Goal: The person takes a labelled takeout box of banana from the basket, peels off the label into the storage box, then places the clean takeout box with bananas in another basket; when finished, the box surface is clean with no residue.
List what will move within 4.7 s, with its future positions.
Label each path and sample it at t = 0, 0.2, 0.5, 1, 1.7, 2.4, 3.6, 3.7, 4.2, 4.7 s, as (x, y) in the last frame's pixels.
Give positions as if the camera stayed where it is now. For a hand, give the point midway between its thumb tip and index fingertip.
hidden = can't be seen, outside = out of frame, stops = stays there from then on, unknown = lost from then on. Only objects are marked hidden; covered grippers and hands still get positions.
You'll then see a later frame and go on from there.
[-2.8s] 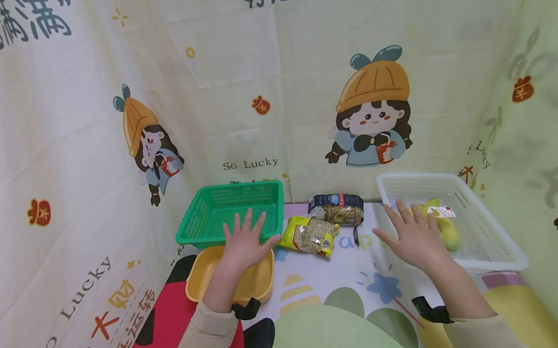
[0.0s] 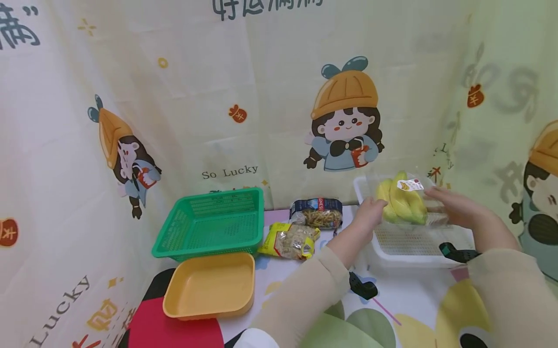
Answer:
clear plastic box of bananas: (403, 200) (392, 197) (373, 202) (341, 220) (323, 250) (321, 250) (316, 271) (316, 271) (315, 279) (317, 275)
white sticker label: (410, 185) (399, 182) (380, 188) (348, 206) (328, 237) (325, 241) (318, 267) stops
left hand: (384, 202) (371, 201) (345, 201) (313, 217) (292, 237) (266, 231) (275, 253) (275, 254) (277, 257) (280, 254)

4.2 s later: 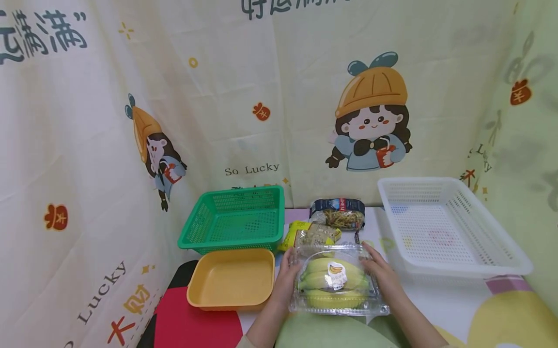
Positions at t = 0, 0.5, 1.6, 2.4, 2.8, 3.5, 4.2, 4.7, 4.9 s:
white sticker label: (337, 275) (338, 271) (339, 271) (339, 271) (337, 270) (337, 268) (338, 264) (340, 260) (341, 258)
right hand: (365, 252) (366, 249) (341, 265) (345, 280) (345, 278) (344, 275) (345, 269) stops

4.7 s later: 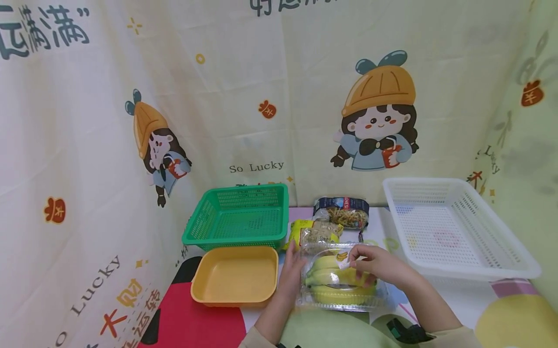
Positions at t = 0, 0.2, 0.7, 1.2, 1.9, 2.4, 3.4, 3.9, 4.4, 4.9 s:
white sticker label: (344, 260) (345, 259) (349, 263) (350, 264) (343, 255) (322, 242) (254, 252) (239, 259) (239, 267) (240, 268)
left hand: (299, 250) (297, 247) (240, 233) (194, 241) (201, 258) stops
right hand: (352, 267) (352, 266) (350, 263) (349, 260) (342, 254) (320, 243) (251, 253) (236, 265) (236, 271) (239, 272)

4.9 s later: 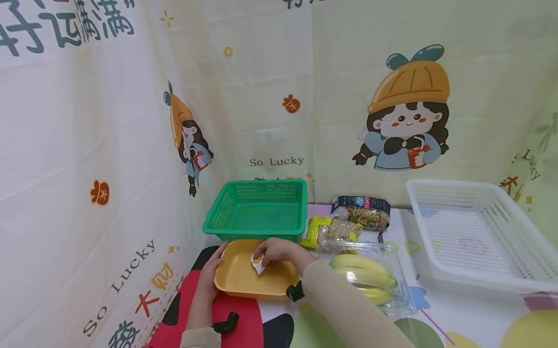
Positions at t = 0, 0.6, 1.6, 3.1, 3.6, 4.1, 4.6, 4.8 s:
left hand: (223, 252) (223, 252) (223, 252) (218, 251) (210, 252) (255, 249) (314, 247) (317, 246)
right hand: (257, 267) (262, 267) (346, 241) (394, 254) stops

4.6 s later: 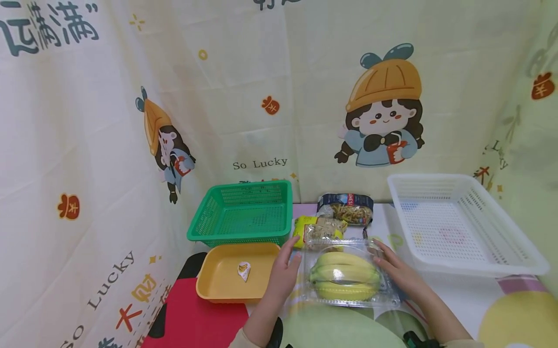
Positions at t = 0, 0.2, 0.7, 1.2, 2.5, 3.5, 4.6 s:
clear plastic box of bananas: (346, 274) (346, 274) (345, 274) (345, 274) (344, 259) (315, 220) (265, 207)
left hand: (299, 247) (302, 246) (301, 251) (302, 254) (299, 239) (272, 211) (228, 196)
right hand: (378, 250) (377, 250) (376, 250) (376, 250) (383, 235) (354, 206) (300, 195)

